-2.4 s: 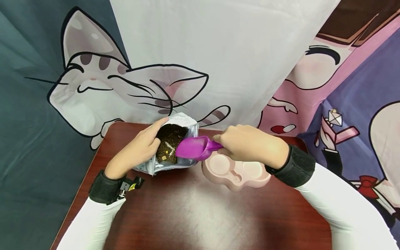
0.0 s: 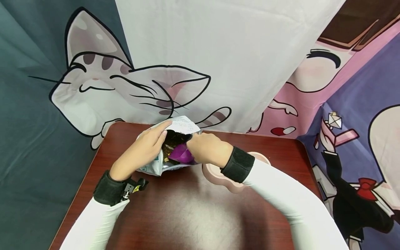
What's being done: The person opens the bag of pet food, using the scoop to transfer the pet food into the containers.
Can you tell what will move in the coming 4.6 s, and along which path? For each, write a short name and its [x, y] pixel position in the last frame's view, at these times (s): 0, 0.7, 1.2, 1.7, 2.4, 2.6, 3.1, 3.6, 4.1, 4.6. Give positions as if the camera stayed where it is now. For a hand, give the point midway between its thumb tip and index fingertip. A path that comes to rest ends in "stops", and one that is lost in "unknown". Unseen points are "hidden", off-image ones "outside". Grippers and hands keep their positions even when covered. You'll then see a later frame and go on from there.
purple plastic scoop: [182, 153] [179, 154] [176, 154] [175, 154] [173, 152] [173, 152] [173, 151] [173, 150] [177, 149] [182, 148]
right hand: [192, 154] [188, 155] [184, 158] [184, 159] [179, 157] [178, 157] [177, 156] [178, 156] [184, 155] [193, 158]

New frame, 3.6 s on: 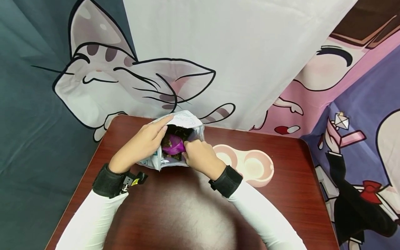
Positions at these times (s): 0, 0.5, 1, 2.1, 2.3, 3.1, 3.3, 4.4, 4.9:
purple plastic scoop: [176, 146] [180, 145] [185, 144] [188, 144] [188, 144] [200, 144] [208, 145] [245, 156] [243, 163]
left hand: [165, 122] [163, 120] [161, 117] [158, 116] stops
right hand: [180, 152] [186, 152] [195, 154] [201, 157] [201, 156] [216, 157] [224, 158] [258, 169] [255, 170]

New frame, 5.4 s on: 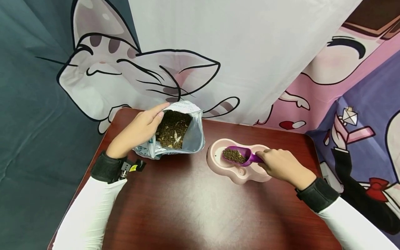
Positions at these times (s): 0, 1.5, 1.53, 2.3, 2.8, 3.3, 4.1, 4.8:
purple plastic scoop: [243, 157] [245, 149] [245, 149] [240, 145] [240, 131] [227, 134] [203, 139] [195, 138]
right hand: [256, 164] [260, 152] [260, 152] [255, 152] [258, 138] [248, 142] [220, 142] [207, 140]

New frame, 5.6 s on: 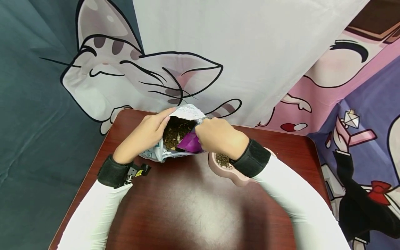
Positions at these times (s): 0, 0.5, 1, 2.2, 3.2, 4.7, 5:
purple plastic scoop: [191, 142] [187, 143] [183, 143] [179, 140] [179, 139] [185, 133] [190, 137]
right hand: [198, 140] [193, 141] [190, 141] [185, 143] [184, 142] [195, 139] [203, 142]

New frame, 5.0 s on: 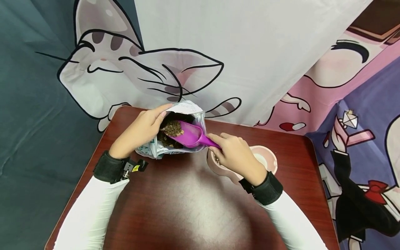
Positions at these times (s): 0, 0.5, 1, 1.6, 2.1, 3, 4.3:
purple plastic scoop: [190, 135] [192, 138] [195, 137] [197, 137] [212, 137] [248, 143] [282, 163]
right hand: [203, 141] [208, 146] [211, 149] [213, 150] [229, 151] [263, 157] [295, 169]

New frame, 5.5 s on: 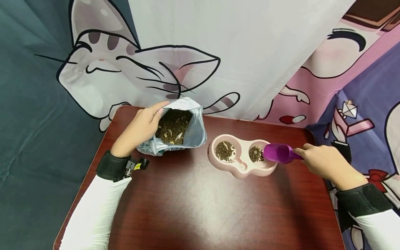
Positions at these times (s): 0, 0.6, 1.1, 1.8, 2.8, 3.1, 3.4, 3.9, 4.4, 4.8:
purple plastic scoop: [281, 153] [280, 148] [280, 139] [288, 136] [291, 152] [292, 156] [291, 159] [289, 162] stops
right hand: [293, 156] [294, 153] [294, 147] [298, 149] [289, 168] [287, 174] [283, 176] [279, 177] stops

